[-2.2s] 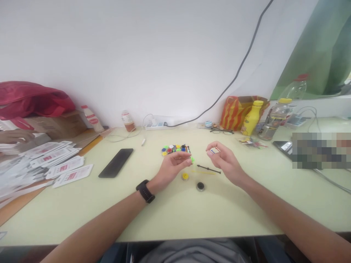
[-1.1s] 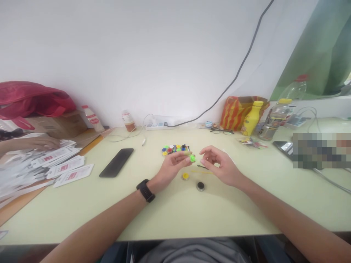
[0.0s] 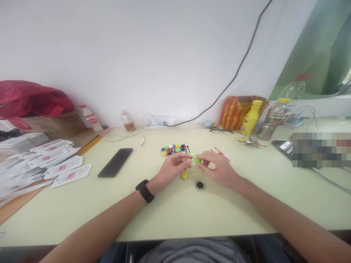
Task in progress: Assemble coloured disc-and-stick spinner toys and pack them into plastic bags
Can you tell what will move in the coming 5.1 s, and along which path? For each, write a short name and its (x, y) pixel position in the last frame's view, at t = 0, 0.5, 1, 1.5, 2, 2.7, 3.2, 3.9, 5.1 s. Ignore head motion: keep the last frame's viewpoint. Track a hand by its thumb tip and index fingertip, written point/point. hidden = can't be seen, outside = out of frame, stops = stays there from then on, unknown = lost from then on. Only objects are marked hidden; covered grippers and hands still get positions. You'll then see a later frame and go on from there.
green spinner toy: (196, 160) (213, 142) (201, 156) (206, 156) (211, 158) hidden hidden hidden hidden
yellow spinner disc: (184, 175) (184, 175) (184, 175) (184, 175) (184, 175) (185, 175) (191, 170) (192, 163) (190, 163)
yellow arrow stick: (204, 173) (204, 173) (204, 173) (204, 173) (204, 173) (198, 171) (200, 163) (196, 162) (194, 163)
left hand: (193, 162)/(192, 160) (195, 168)/(196, 168) (195, 171)/(196, 170) (195, 172)/(196, 171) (191, 166)/(194, 169) (186, 177)/(194, 172) (197, 175)/(196, 167) (196, 168)/(198, 161) (195, 168)/(195, 163)
right hand: (198, 165)/(193, 162) (214, 144)/(211, 140) (206, 158)/(201, 155) (206, 162)/(208, 167) (213, 160)/(223, 165) (204, 171)/(205, 176) (205, 159)/(208, 161) (199, 164)/(193, 162) (201, 164)/(197, 160)

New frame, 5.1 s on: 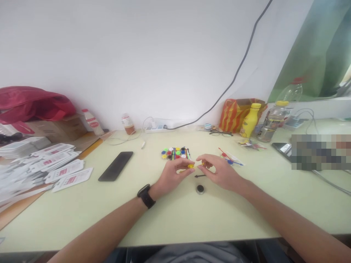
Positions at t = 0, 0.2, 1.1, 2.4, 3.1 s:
yellow arrow stick: (195, 166) (195, 167) (191, 168) (191, 161) (197, 174)
left hand: (195, 171)/(196, 166) (195, 171)/(195, 168) (192, 165)/(191, 162) (188, 159)/(190, 156) (194, 172)/(191, 168)
right hand: (201, 167)/(198, 163) (201, 168)/(197, 165) (200, 166)/(196, 151) (201, 160)/(212, 170) (195, 171)/(203, 178)

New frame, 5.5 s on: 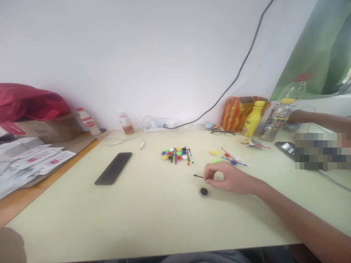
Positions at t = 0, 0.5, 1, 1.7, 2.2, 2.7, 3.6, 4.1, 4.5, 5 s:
black spinner disc: (204, 192) (202, 193) (197, 184) (196, 185) (196, 185) (196, 182) stops
black arrow stick: (204, 178) (205, 190) (196, 179) (196, 183) stops
right hand: (208, 183)/(207, 183) (205, 196)/(205, 196) (201, 179)/(195, 182) (202, 183)/(199, 187) (202, 187)/(200, 193) (202, 183)/(202, 186) (205, 168)/(224, 187) (212, 154)/(218, 165) (212, 158)/(214, 161) (206, 171)/(203, 169)

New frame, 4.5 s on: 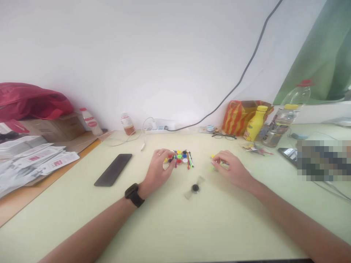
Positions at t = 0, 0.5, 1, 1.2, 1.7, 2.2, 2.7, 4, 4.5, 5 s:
green spinner toy: (216, 167) (216, 167) (216, 167) (216, 167) (216, 167) (218, 163) (210, 168) (201, 187) (198, 188) (196, 190)
yellow spinner disc: (213, 157) (213, 157) (213, 157) (213, 157) (212, 157) (214, 154) (208, 165) (194, 181) (188, 187) (186, 186)
yellow arrow stick: (215, 158) (215, 158) (215, 158) (215, 158) (210, 154) (210, 160) (209, 165) (195, 180) (191, 185) (184, 185)
black spinner disc: (195, 188) (195, 188) (195, 188) (195, 188) (195, 188) (195, 188) (195, 188) (189, 188) (181, 192) (180, 192)
black arrow stick: (195, 188) (195, 188) (195, 188) (195, 188) (195, 188) (195, 188) (195, 188) (191, 188) (183, 192) (180, 192)
red spinner toy: (228, 160) (228, 160) (228, 160) (228, 160) (222, 160) (215, 160) (209, 161) (200, 180) (197, 182) (191, 180)
blue spinner toy: (234, 168) (234, 168) (234, 168) (234, 168) (223, 168) (224, 165) (218, 170) (210, 188) (209, 188) (214, 192)
white spinner toy: (237, 163) (237, 163) hidden hidden hidden hidden hidden (209, 182) (206, 185) (206, 185)
left hand: (175, 160)/(176, 157) (177, 169)/(185, 161) (172, 167)/(182, 157) (171, 165)/(180, 156) (172, 167)/(180, 156) (174, 165)/(182, 157) (184, 176)/(188, 160) (193, 203)/(199, 171) (189, 194)/(200, 180) (187, 174)/(193, 163)
right hand: (213, 162)/(214, 166) (206, 176)/(203, 174) (232, 152)/(233, 150) (226, 157)/(225, 155) (214, 168)/(209, 159) (216, 162)/(211, 159) (210, 168)/(204, 166) (203, 194)/(196, 181) (206, 195)/(204, 186) (205, 171)/(205, 169)

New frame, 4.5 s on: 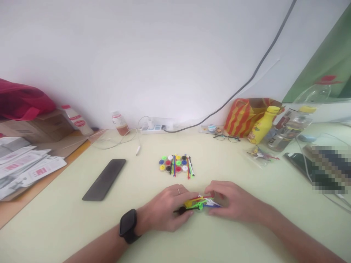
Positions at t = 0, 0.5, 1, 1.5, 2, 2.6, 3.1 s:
yellow arrow stick: (192, 202) (185, 202) stops
red spinner toy: (200, 197) (193, 194) stops
blue spinner toy: (213, 205) (218, 210) stops
clear plastic bag: hidden hidden (180, 124) (183, 106) (183, 145) (178, 157) (178, 160)
left hand: (191, 214)/(204, 198) (189, 193)/(195, 179) (177, 126)/(180, 120) (173, 104)/(174, 105) (169, 138)/(167, 143) (184, 148)/(180, 149) (186, 148)/(183, 149)
right hand: (210, 214)/(208, 202) (210, 190)/(209, 184) (211, 144)/(204, 137) (216, 134)/(212, 130) (198, 140)/(191, 128) (194, 150)/(187, 130) (189, 157)/(183, 135)

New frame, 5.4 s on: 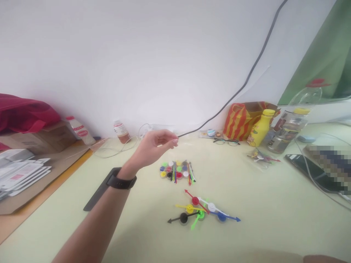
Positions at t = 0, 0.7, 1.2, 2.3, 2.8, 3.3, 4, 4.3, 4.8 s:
clear plastic bag: (180, 155) (180, 155) (181, 154) (189, 152) (189, 149) (187, 152) (184, 141) (183, 139) (182, 138)
left hand: (179, 142)/(178, 142) (179, 141)/(178, 141) (179, 142)/(177, 140) (171, 152)/(170, 153) (170, 150)/(170, 146) (168, 149)/(167, 147) (165, 145)/(165, 138) stops

